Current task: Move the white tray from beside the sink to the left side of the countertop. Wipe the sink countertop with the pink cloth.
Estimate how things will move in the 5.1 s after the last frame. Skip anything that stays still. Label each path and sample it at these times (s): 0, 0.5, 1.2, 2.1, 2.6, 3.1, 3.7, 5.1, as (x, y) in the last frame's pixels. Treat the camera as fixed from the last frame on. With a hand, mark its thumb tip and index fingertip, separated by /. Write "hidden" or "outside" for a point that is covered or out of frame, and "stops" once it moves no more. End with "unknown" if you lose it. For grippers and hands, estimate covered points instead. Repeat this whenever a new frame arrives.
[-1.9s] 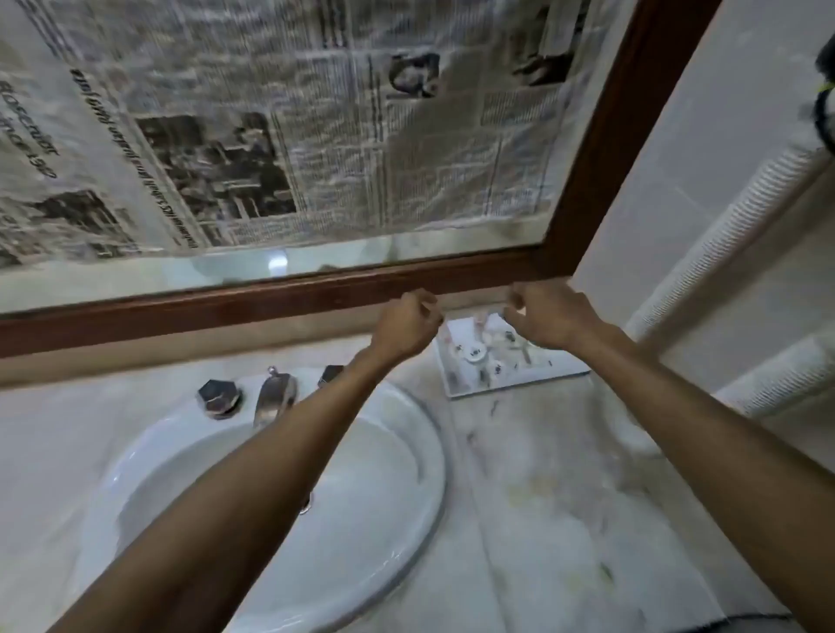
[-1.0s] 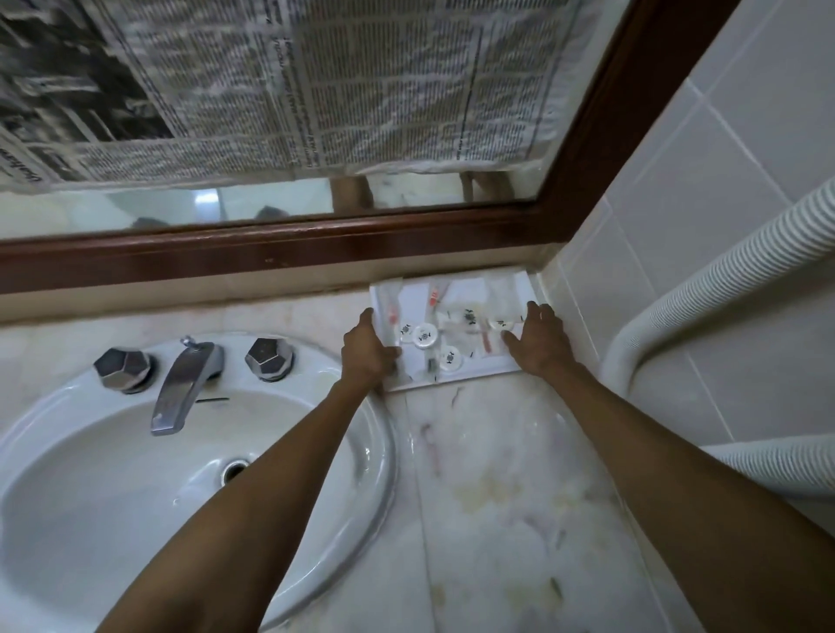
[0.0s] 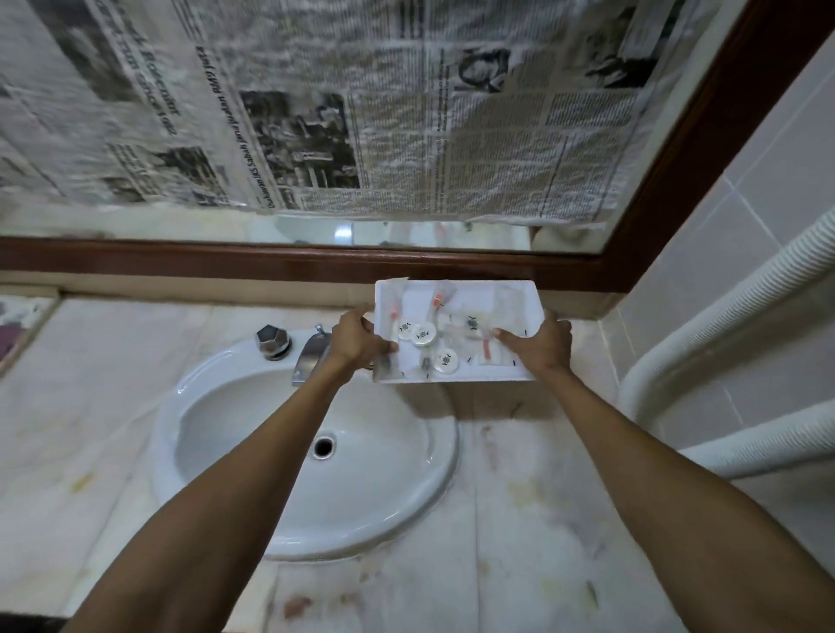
white tray with toiletries: (457, 332) (288, 365) outside outside outside outside outside outside
pink cloth: (7, 338) (7, 338) (7, 338) (7, 338) (7, 338) (7, 338) (7, 338) (49, 323)
left hand: (394, 351)/(376, 310) (211, 399)/(185, 347) outside outside outside outside outside (29, 305)/(27, 285)
right hand: (493, 331)/(541, 319) (322, 361)/(381, 330) outside/(62, 363) outside outside outside outside (117, 327)/(146, 311)

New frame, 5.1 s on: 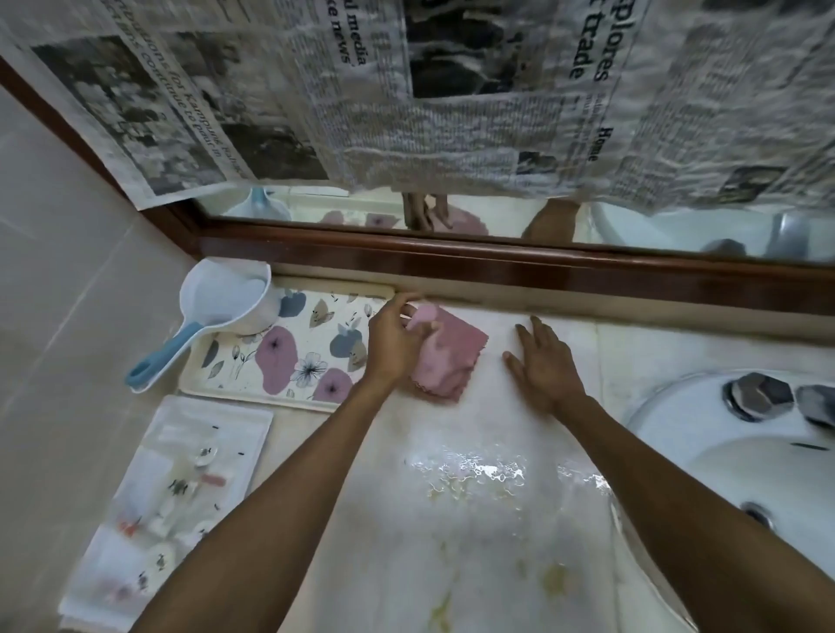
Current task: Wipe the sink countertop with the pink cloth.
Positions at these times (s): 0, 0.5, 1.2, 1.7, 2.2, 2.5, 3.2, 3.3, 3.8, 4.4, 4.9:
pink cloth: (444, 350) (434, 351) (472, 340) (530, 365) (527, 435) (544, 423) (450, 479) (412, 495) (365, 553) (277, 630) (272, 618)
left hand: (432, 327)/(421, 299) (467, 363)/(458, 329) (490, 340)/(468, 315) (543, 379)/(551, 350) (540, 453)/(555, 424) (569, 433)/(563, 395) (470, 494)/(478, 456) (430, 511)/(443, 473) (386, 568)/(398, 524) outside/(312, 588) (302, 623)/(303, 572)
right hand: (509, 353)/(523, 328) (539, 363)/(544, 339) (639, 370)/(647, 356) (660, 368)/(660, 353) (651, 372)/(650, 362) (638, 388)/(648, 373) (551, 416)/(558, 392) (536, 423)/(544, 397) (488, 470)/(493, 437) (388, 500)/(401, 463) (386, 514)/(394, 472)

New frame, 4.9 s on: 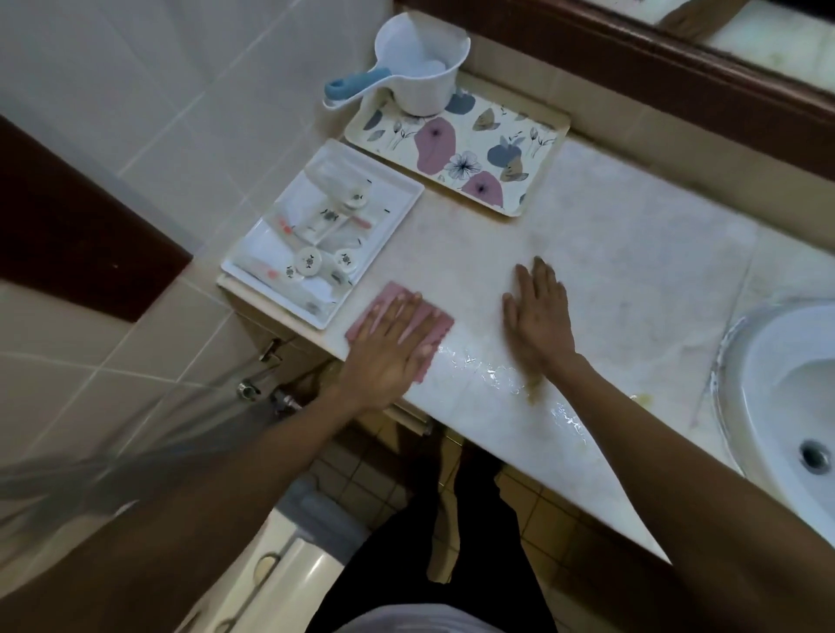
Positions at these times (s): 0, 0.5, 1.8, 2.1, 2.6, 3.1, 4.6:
pink cloth: (399, 329) (461, 302) (584, 427) (534, 371) (597, 476) (684, 498) (676, 402)
left hand: (420, 344)/(429, 310) (494, 316)/(494, 285) (609, 458)/(631, 426) (566, 385)/(581, 352) (619, 509)/(638, 469) (717, 537)/(725, 496) (720, 416)/(710, 374)
right hand: (512, 297)/(524, 272) (566, 318)/(569, 293) (759, 448)/(782, 432) (780, 476)/(787, 469) (783, 480)/(791, 476) (786, 479)/(787, 470) (791, 475)/(785, 462)

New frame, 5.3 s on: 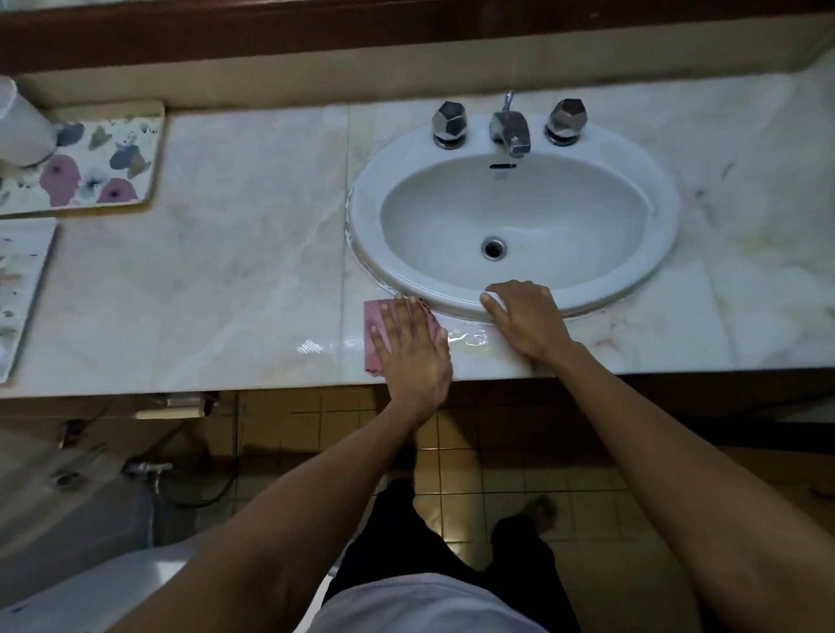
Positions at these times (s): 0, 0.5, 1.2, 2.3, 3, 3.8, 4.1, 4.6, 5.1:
pink cloth: (403, 335) (542, 360) (623, 343) (802, 343) (817, 314) outside outside (793, 277) (749, 218)
left hand: (438, 333)/(409, 300) (585, 349)/(544, 323) (647, 361)/(635, 318) (808, 371)/outside (820, 335)/outside outside outside (810, 301)/(808, 266) (772, 234)/(758, 203)
right hand: (488, 296)/(490, 299) (662, 310)/(651, 293) (736, 359)/(735, 328) outside outside outside outside outside outside

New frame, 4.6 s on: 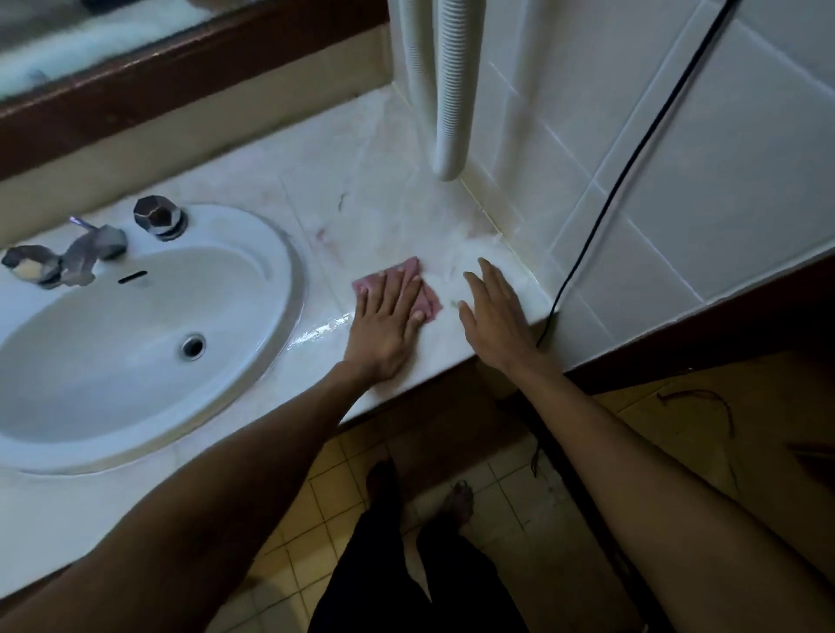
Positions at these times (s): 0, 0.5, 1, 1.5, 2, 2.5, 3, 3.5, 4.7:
pink cloth: (397, 294) (354, 248) (342, 259) (377, 278) (298, 179) (329, 155) (332, 133) (337, 121) (310, 143)
left hand: (415, 312)/(411, 276) (377, 256)/(360, 229) (362, 270)/(351, 236) (388, 296)/(392, 262) (314, 186)/(309, 162) (347, 166)/(343, 141) (353, 142)/(348, 118) (351, 128)/(355, 103) (316, 155)/(326, 132)
right hand: (464, 304)/(471, 277) (476, 282)/(483, 255) (476, 284)/(483, 253) (455, 263)/(465, 237) (395, 207)/(407, 182) (397, 191)/(406, 172) (417, 181)/(426, 172) (415, 178)/(425, 166) (395, 171)/(413, 160)

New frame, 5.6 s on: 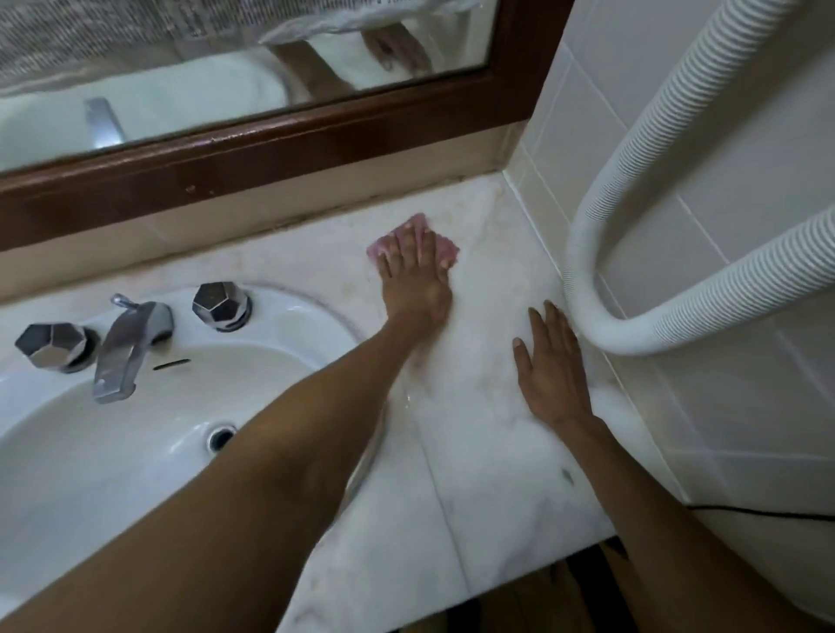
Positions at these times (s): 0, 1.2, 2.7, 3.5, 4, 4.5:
pink cloth: (412, 248) outside outside outside outside outside
left hand: (440, 261)/(424, 231) outside/(302, 599) outside outside outside outside
right hand: (523, 340)/(537, 311) (359, 542)/(360, 484) outside outside outside outside

